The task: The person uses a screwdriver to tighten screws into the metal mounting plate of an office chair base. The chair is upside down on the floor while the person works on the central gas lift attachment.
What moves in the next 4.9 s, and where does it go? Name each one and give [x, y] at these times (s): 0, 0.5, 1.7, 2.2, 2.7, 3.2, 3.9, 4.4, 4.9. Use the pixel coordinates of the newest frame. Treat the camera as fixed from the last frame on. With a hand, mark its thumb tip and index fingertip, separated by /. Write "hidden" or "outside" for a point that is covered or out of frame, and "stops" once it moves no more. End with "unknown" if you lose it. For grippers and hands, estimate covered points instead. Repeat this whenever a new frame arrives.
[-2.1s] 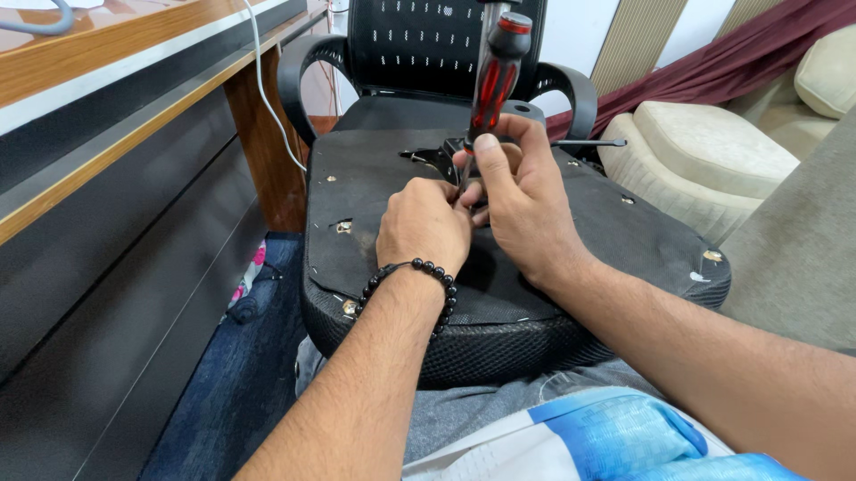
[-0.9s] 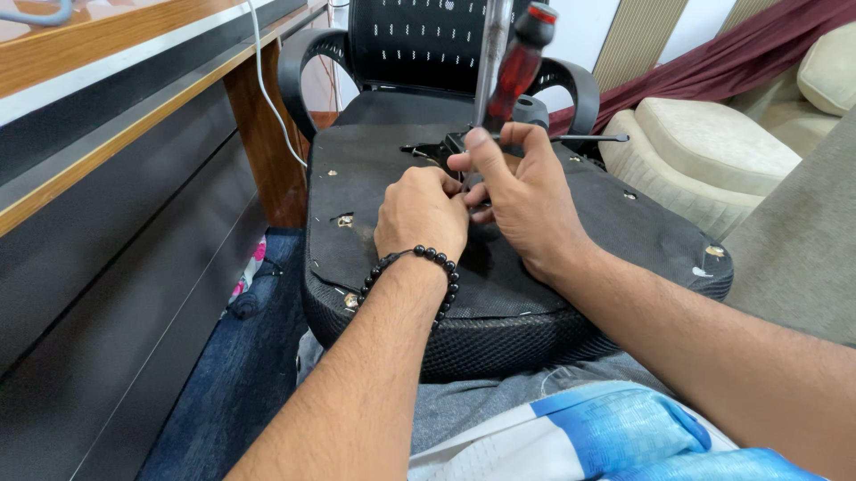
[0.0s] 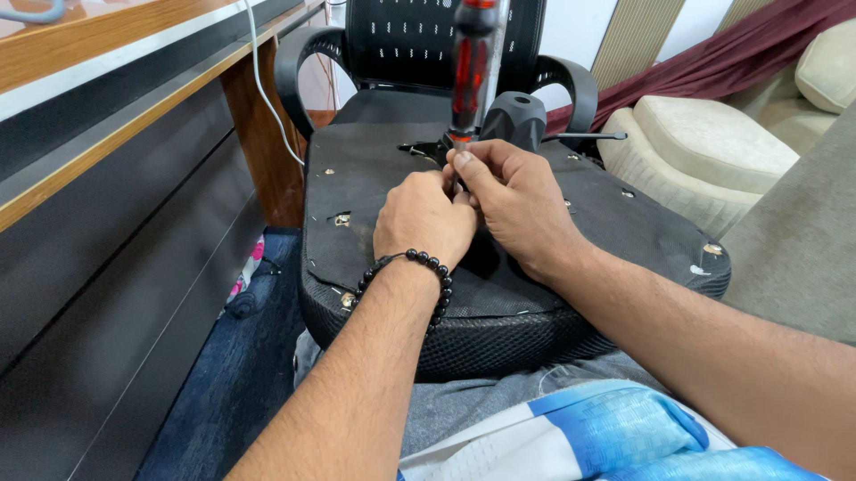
red and black screwdriver: [467, 88] [483, 93] [464, 90] [463, 90] [491, 86] [494, 92] [505, 91] [502, 94] [482, 95]
right hand: [454, 153]/[443, 162] [454, 159]/[464, 164] [452, 164]/[448, 182] [451, 163]/[446, 177] [463, 154]/[444, 169] [460, 162]/[447, 158] [469, 156]/[462, 168] [472, 164]/[458, 161] [457, 164]/[450, 169]

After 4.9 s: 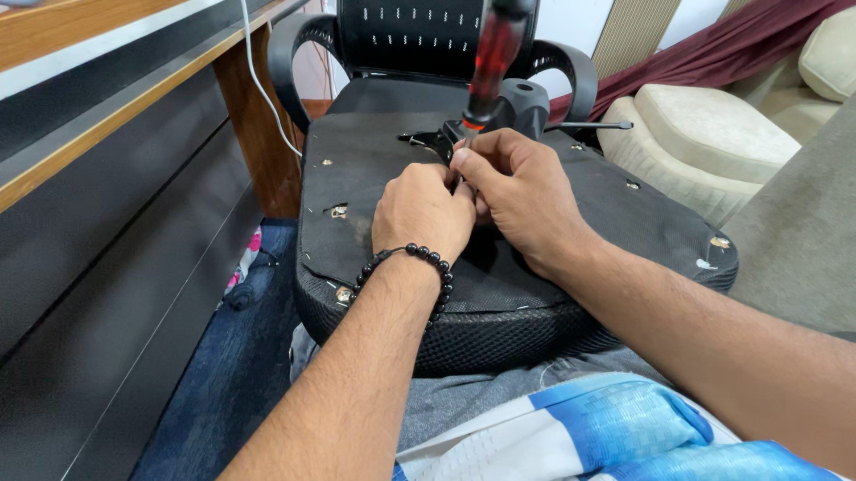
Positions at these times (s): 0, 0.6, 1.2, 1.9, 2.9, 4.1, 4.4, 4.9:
red and black screwdriver: [487, 80] [518, 80] [505, 74] [463, 71] [472, 68] [481, 68] [478, 67] [493, 68]
right hand: [460, 152]/[453, 158] [466, 143]/[459, 158] [463, 149]/[479, 137] [449, 146]/[440, 152] [462, 144]/[451, 149] [460, 138]/[450, 149] [457, 135]/[445, 142] [474, 129]/[454, 140]

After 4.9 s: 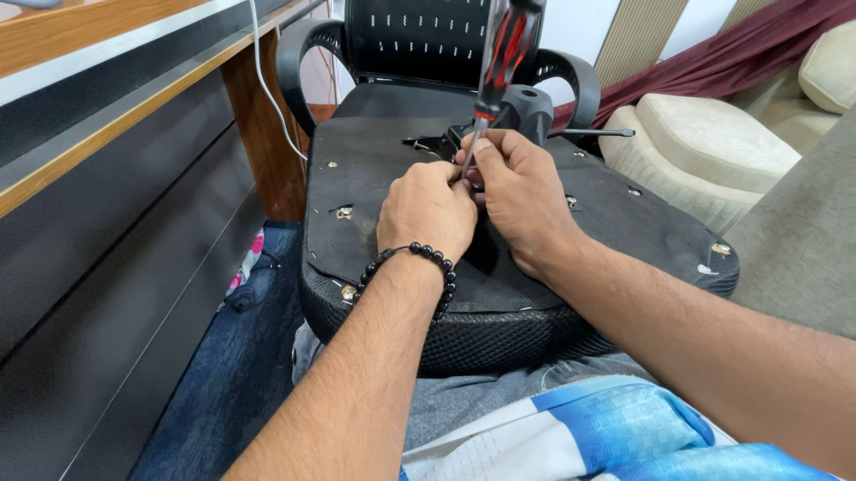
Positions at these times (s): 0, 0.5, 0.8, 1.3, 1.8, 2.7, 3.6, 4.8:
red and black screwdriver: [496, 77] [483, 83] [465, 86] [493, 79] [490, 78] [491, 78] [495, 74] [489, 78]
right hand: [477, 136]/[458, 146] [455, 151]/[457, 151] [449, 152]/[442, 153] [467, 145]/[470, 146] [470, 141]/[454, 150] [471, 141]/[459, 143] [466, 141]/[478, 142] [461, 139]/[450, 142]

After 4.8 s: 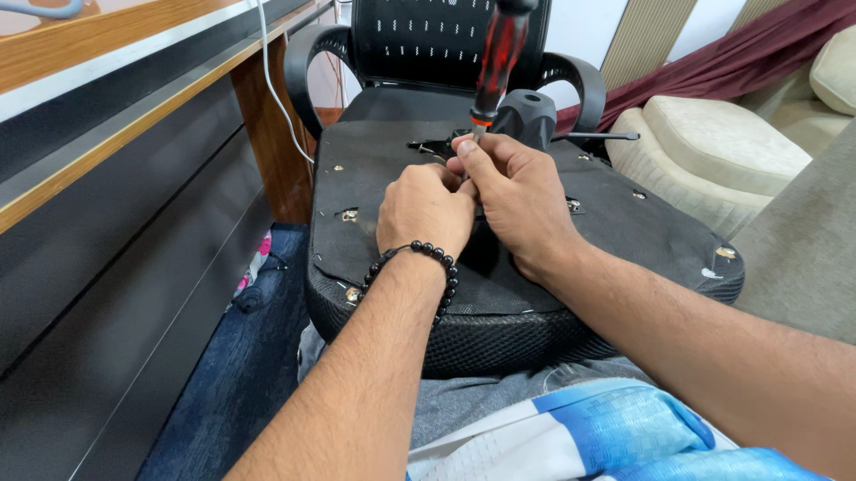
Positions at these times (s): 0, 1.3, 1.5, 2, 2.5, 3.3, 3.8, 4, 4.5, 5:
red and black screwdriver: [492, 83] [494, 83] [464, 78] [500, 79] [475, 72] [481, 75] [486, 78] [481, 77] [509, 89] [489, 82]
right hand: [465, 143]/[453, 145] [468, 151]/[462, 157] [462, 151]/[445, 154] [477, 150]/[460, 150] [458, 160]/[458, 158] [468, 149]/[457, 154] [468, 154]/[456, 145] [466, 153]/[454, 153] stops

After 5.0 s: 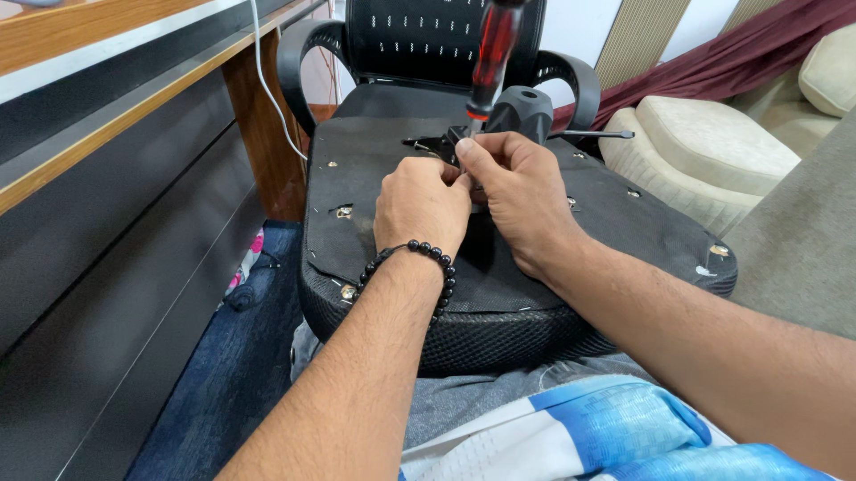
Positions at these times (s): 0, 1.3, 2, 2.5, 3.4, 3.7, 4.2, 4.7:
red and black screwdriver: [487, 77] [488, 80] [485, 87] [498, 87] [497, 83] [477, 83] [467, 82] [509, 86]
right hand: [465, 143]/[459, 149] [466, 143]/[460, 149] [454, 149]/[463, 162] [460, 145]/[463, 167] [468, 149]/[457, 144] [460, 154]/[462, 153] [461, 148]/[446, 148] [474, 146]/[457, 142]

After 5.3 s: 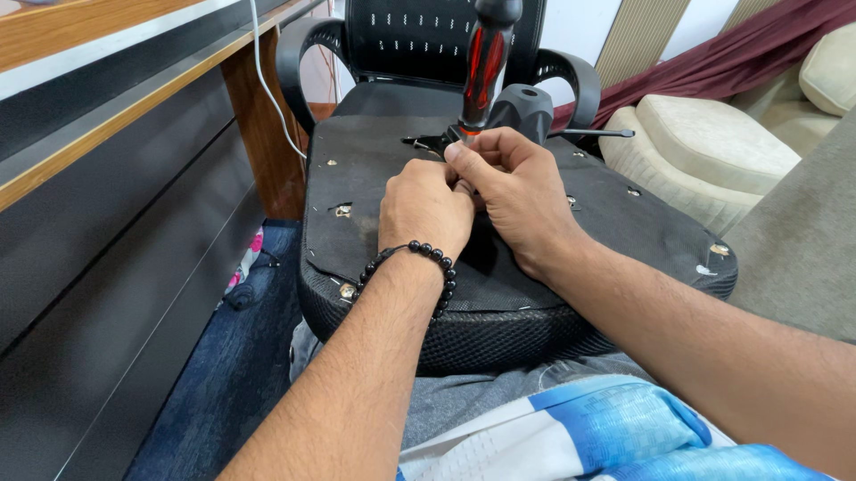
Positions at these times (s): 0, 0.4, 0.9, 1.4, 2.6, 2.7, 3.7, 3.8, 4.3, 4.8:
red and black screwdriver: [480, 84] [493, 84] [467, 78] [459, 80] [459, 82] [461, 81] [445, 81] [450, 81] [471, 86] [460, 85]
right hand: [453, 150]/[455, 157] [459, 145]/[453, 155] [456, 146]/[453, 152] [453, 148]/[440, 147] [459, 148]/[445, 150] [457, 150]/[447, 153] [457, 147]/[439, 149] [458, 148]/[443, 153] [452, 152]/[457, 159] [455, 158]/[454, 162]

